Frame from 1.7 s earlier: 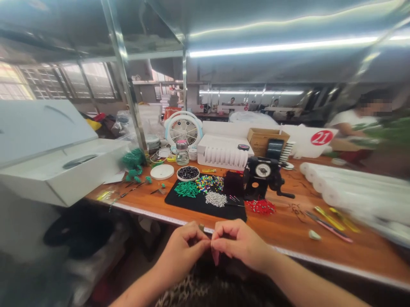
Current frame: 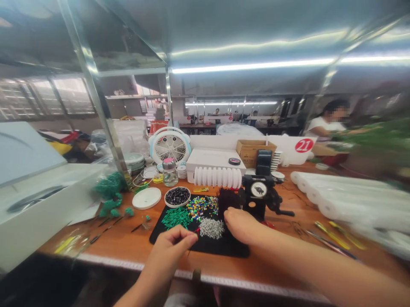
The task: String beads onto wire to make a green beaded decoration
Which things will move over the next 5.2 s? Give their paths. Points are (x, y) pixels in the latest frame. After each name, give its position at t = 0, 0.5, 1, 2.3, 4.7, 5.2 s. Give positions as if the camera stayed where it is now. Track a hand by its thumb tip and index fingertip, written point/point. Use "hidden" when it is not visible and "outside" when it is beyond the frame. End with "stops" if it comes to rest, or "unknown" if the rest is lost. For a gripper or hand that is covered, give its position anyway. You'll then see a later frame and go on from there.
left hand: (198, 234)/(191, 246) (203, 210)/(198, 219) (195, 170)/(194, 173) (198, 188)/(197, 190) (237, 265)/(233, 283) (179, 247)/(180, 254)
right hand: (230, 220)/(229, 225) (213, 205)/(210, 210) (202, 166)/(200, 166) (202, 167)/(193, 167) unknown

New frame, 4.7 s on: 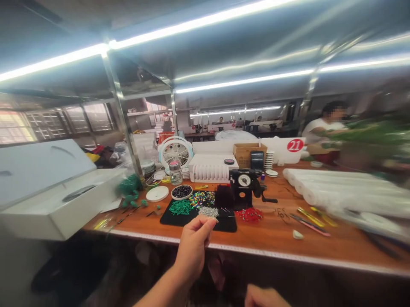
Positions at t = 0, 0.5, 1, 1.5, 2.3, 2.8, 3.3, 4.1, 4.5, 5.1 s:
small green bead cluster on wire: (158, 207) (158, 207) (169, 210) (228, 262) (225, 263) (216, 255) (218, 256) (217, 256) (222, 262) (214, 255)
left hand: (215, 220)/(212, 232) (180, 220)/(181, 226) (176, 211)/(174, 216) (235, 270)/(232, 271) (233, 274)/(232, 279) (227, 262)/(220, 271) (227, 264)/(221, 270) (225, 261)/(222, 273) (230, 269)/(226, 279) (220, 261)/(217, 275)

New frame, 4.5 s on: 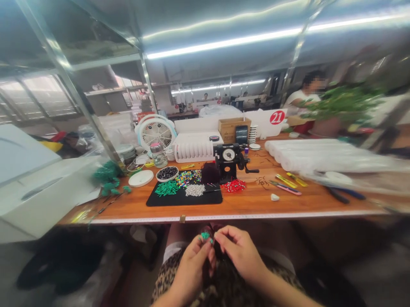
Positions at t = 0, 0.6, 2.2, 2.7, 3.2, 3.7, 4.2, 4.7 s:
small green bead cluster on wire: (205, 236) (197, 232) (201, 258) (202, 255) (178, 234) (197, 243) (153, 222) (198, 259)
left hand: (214, 239)/(211, 247) (205, 234)/(202, 246) (211, 259)/(213, 264) (207, 260)/(204, 264) (184, 228)/(185, 226) (211, 236)/(208, 248) (167, 216)/(162, 225) (211, 256)/(212, 267)
right hand: (216, 233)/(219, 245) (215, 248)/(213, 257) (212, 259)/(218, 270) unknown

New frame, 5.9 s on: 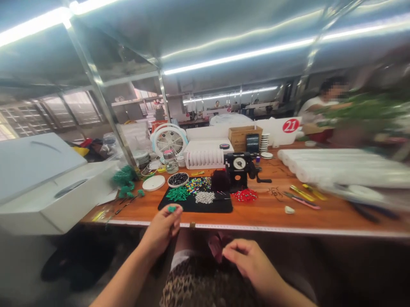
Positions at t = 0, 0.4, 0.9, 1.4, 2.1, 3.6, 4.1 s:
small green bead cluster on wire: (172, 209) (204, 248) (204, 247) (207, 250) (206, 248) (209, 242) (208, 242)
left hand: (182, 207)/(180, 212) (217, 246)/(209, 263) (216, 246)/(207, 271) (223, 250)/(220, 253) (223, 248)/(214, 264) (220, 247)/(214, 262) (217, 247)/(213, 259)
right hand: (223, 250)/(225, 261) (224, 256)/(229, 268) (222, 251)/(224, 262) (223, 242)/(228, 259) (221, 254)/(230, 265) (228, 251)/(224, 255) (228, 251)/(224, 253)

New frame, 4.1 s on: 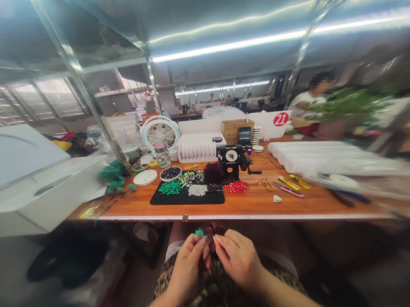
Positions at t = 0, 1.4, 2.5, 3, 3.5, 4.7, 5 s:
right hand: (219, 241)/(215, 243) (214, 234)/(210, 240) (216, 230)/(214, 238) (217, 235)/(212, 235) (212, 235)/(212, 245) (211, 253)/(206, 264) (212, 249)/(209, 261)

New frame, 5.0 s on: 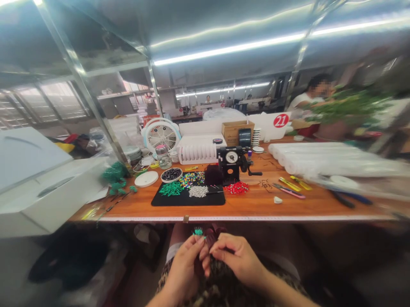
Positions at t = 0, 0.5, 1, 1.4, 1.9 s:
small green bead cluster on wire: (198, 231) (197, 232) (203, 241) (191, 230) (205, 241)
left hand: (208, 237)/(201, 250) (207, 237)/(201, 251) (213, 243)/(209, 252) (198, 233)/(193, 242) (216, 244)/(213, 256)
right hand: (212, 251)/(210, 262) (214, 248)/(213, 258) (208, 251)/(207, 250) (213, 263)/(217, 272) (211, 236)/(212, 248)

